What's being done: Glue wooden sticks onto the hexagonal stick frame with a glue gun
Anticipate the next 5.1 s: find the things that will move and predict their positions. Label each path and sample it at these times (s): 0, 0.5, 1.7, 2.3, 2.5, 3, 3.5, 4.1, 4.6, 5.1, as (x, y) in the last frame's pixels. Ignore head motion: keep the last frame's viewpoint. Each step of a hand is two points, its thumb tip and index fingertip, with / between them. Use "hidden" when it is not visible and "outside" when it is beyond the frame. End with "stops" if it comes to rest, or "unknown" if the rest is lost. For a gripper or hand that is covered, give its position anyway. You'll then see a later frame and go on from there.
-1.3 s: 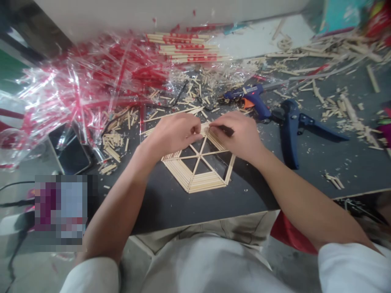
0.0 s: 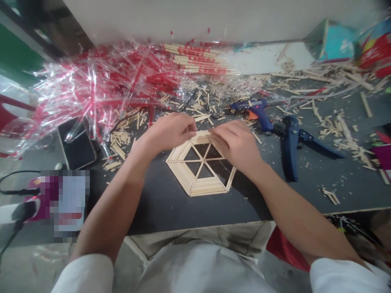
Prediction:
left hand: (193, 132)/(192, 134) (202, 141)/(203, 137) (190, 139)/(195, 122) (186, 131)/(191, 130) (186, 141)/(191, 135) (187, 150)/(191, 144) (185, 144)/(186, 142) (186, 140)/(185, 143) (184, 136)/(186, 138) (200, 142)/(197, 142)
right hand: (212, 134)/(206, 135) (226, 128)/(219, 126) (221, 132)/(215, 132) (211, 148)/(208, 141) (210, 148)/(206, 141) stops

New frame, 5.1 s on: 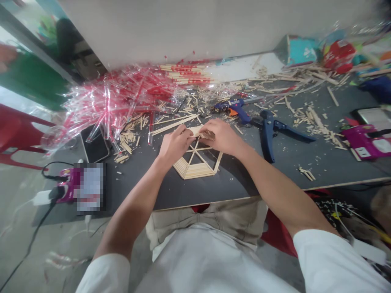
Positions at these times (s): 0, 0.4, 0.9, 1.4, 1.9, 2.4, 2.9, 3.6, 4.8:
left hand: (192, 137)/(191, 138) (194, 137)/(191, 140) (194, 137)/(191, 141) (195, 137)/(192, 139) (178, 131)/(179, 132) (178, 131)/(181, 132) (180, 133)/(182, 134) (180, 133)/(182, 134) (173, 132)/(175, 133)
right hand: (199, 141)/(199, 136) (198, 140)/(199, 135) (199, 140)/(199, 136) (199, 139)/(200, 136) (200, 137)/(199, 137) (191, 137)/(190, 141) (190, 137)/(188, 143) (190, 137)/(190, 143) (204, 132)/(203, 134)

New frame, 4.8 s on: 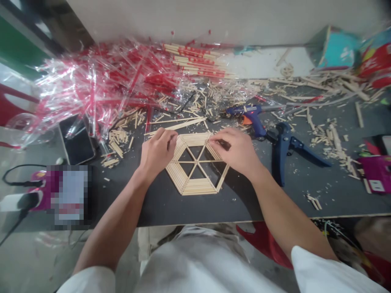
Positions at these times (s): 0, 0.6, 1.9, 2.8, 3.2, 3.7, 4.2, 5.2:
right hand: (211, 142)/(209, 144) (209, 142)/(209, 147) (209, 135)/(206, 135) (222, 127)/(223, 136) (213, 135)/(212, 136) (232, 117)/(227, 125) (234, 117)/(232, 111) (207, 138)/(201, 138)

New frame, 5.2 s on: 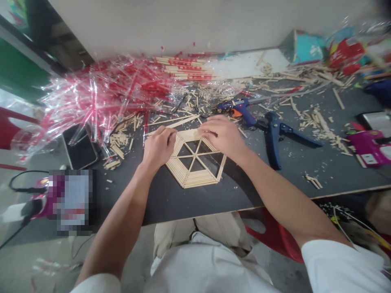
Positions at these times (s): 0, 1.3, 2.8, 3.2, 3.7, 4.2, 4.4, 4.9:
left hand: (174, 134)/(176, 135) (176, 139)/(181, 144) (175, 137)/(178, 142) (166, 130)/(168, 130) (140, 103)/(143, 102) (135, 98)/(147, 104) (139, 91)/(151, 90) (155, 110)/(154, 112)
right hand: (202, 133)/(197, 133) (208, 134)/(203, 137) stops

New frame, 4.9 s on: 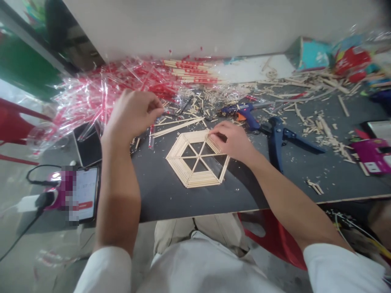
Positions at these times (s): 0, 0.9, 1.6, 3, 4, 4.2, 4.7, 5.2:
left hand: (163, 112)/(162, 113) (167, 129)/(170, 131) (172, 134)/(172, 135) (186, 138)/(189, 131) (183, 136)/(186, 137) (183, 138)/(185, 143) unknown

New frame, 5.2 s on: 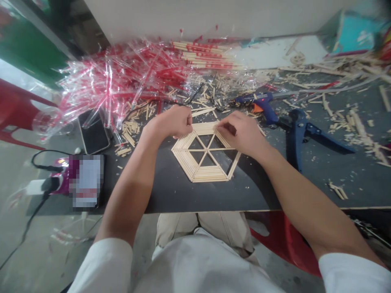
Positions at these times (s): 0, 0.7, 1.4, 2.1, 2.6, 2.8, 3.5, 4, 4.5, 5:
hexagonal wooden stick frame: (206, 150) (206, 150) (207, 149) (206, 150) (207, 150) (207, 150) (207, 150) (207, 149) (207, 137) (202, 131)
left hand: (186, 132)/(189, 132) (182, 120)/(184, 122) (183, 125)/(184, 129) (182, 125)/(183, 127) (172, 97)/(172, 108) (177, 94)/(171, 109) (182, 121)/(184, 121) (181, 135)/(173, 140) (182, 131)/(172, 131) (186, 132)/(175, 99)
right hand: (219, 128)/(218, 130) (227, 119)/(230, 128) (224, 124)/(218, 127) (223, 124)/(218, 127) (230, 120)/(228, 127) (233, 118)/(232, 125) (231, 117)/(234, 127) (226, 125)/(227, 127) (227, 118)/(239, 133) (225, 132)/(224, 128)

